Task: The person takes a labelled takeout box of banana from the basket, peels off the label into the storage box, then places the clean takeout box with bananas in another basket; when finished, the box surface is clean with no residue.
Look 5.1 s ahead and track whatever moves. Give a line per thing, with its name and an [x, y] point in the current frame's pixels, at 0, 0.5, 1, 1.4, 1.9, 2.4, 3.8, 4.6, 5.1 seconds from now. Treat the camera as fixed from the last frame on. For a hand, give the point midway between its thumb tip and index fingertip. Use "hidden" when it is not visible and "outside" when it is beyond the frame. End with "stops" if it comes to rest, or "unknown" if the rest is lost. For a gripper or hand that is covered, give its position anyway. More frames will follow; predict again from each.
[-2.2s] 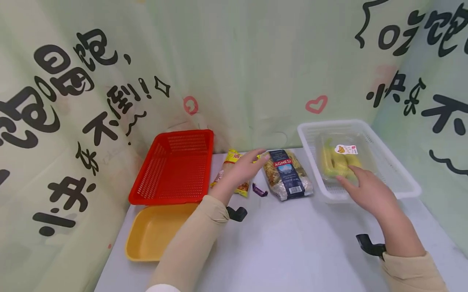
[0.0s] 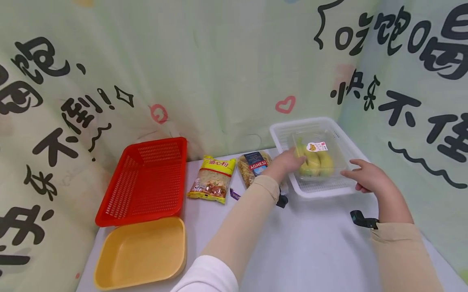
clear plastic box of bananas: [317, 156] [316, 156] [318, 155] [319, 155] [319, 151] [320, 145] [305, 141] [290, 144] [278, 149]
white banana label sticker: [317, 147] [317, 147] [319, 147] [319, 147] [320, 142] [320, 135] [304, 130] [288, 134] [275, 138]
left hand: [304, 151] [307, 156] [308, 158] [310, 158] [309, 153] [307, 146] [288, 140] [273, 145] [259, 150]
right hand: [348, 166] [347, 167] [346, 165] [347, 164] [348, 156] [349, 150] [331, 148] [318, 152] [312, 140]

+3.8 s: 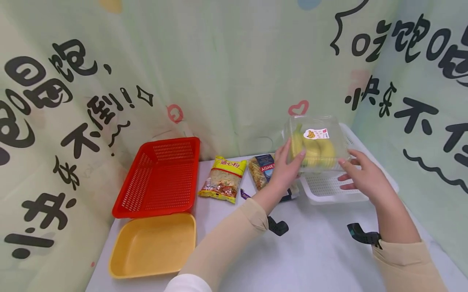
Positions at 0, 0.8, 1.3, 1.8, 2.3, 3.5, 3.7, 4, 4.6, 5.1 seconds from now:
clear plastic box of bananas: [317, 144] [303, 147] [290, 151] [288, 158] [289, 160] [286, 160] [285, 159] [281, 159] [274, 160] [273, 162]
white banana label sticker: [317, 134] [301, 137] [288, 141] [286, 148] [287, 149] [287, 147] [287, 147] [285, 146] [278, 147] [275, 150]
left hand: [301, 143] [286, 147] [271, 152] [267, 159] [266, 162] [256, 164] [254, 167] [253, 169] [251, 164] [248, 165]
right hand: [344, 153] [331, 156] [325, 144] [313, 128] [305, 128] [308, 130] [311, 130] [312, 131] [310, 134] [308, 138]

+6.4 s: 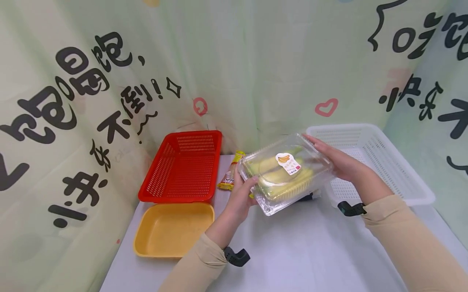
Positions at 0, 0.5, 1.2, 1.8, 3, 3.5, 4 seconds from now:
clear plastic box of bananas: [286, 173] [286, 173] [281, 171] [273, 175] [272, 202] [273, 214] [271, 219]
white banana label sticker: [288, 163] [288, 164] [282, 163] [273, 169] [272, 195] [273, 208] [270, 212]
left hand: [256, 168] [253, 166] [241, 161] [240, 162] [240, 188] [243, 201] [243, 205]
right hand: [313, 139] [312, 143] [316, 148] [311, 157] [307, 180] [307, 192] [304, 197]

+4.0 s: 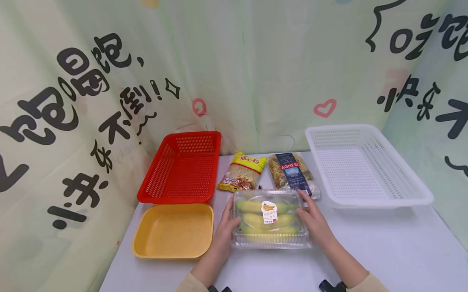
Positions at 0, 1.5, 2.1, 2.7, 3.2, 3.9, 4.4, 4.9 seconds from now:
right hand: [303, 197] [292, 202] [279, 218] [279, 219] [278, 213] [276, 210] [277, 207] [275, 202]

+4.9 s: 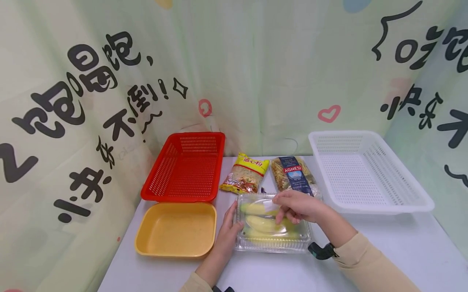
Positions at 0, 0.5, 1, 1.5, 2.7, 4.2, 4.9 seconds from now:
left hand: [246, 209] [246, 209] [246, 209] [246, 209] [246, 209] [178, 200] [151, 214]

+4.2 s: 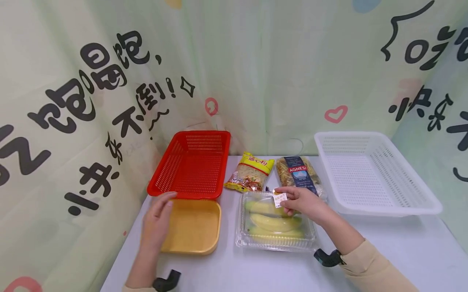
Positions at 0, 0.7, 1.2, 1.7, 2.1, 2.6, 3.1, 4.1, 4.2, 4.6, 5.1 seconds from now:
white banana label sticker: [280, 199] [280, 198] [280, 198] [280, 197] [281, 197] [270, 198] [241, 198] [207, 213] [207, 215] [202, 218] [195, 218]
left hand: [183, 197] [157, 210] [162, 208] [164, 208] [169, 209] stops
right hand: [282, 195] [283, 196] [284, 195] [284, 195] [285, 195] [273, 196] [245, 196] [213, 209] [213, 212] [207, 217] [199, 217]

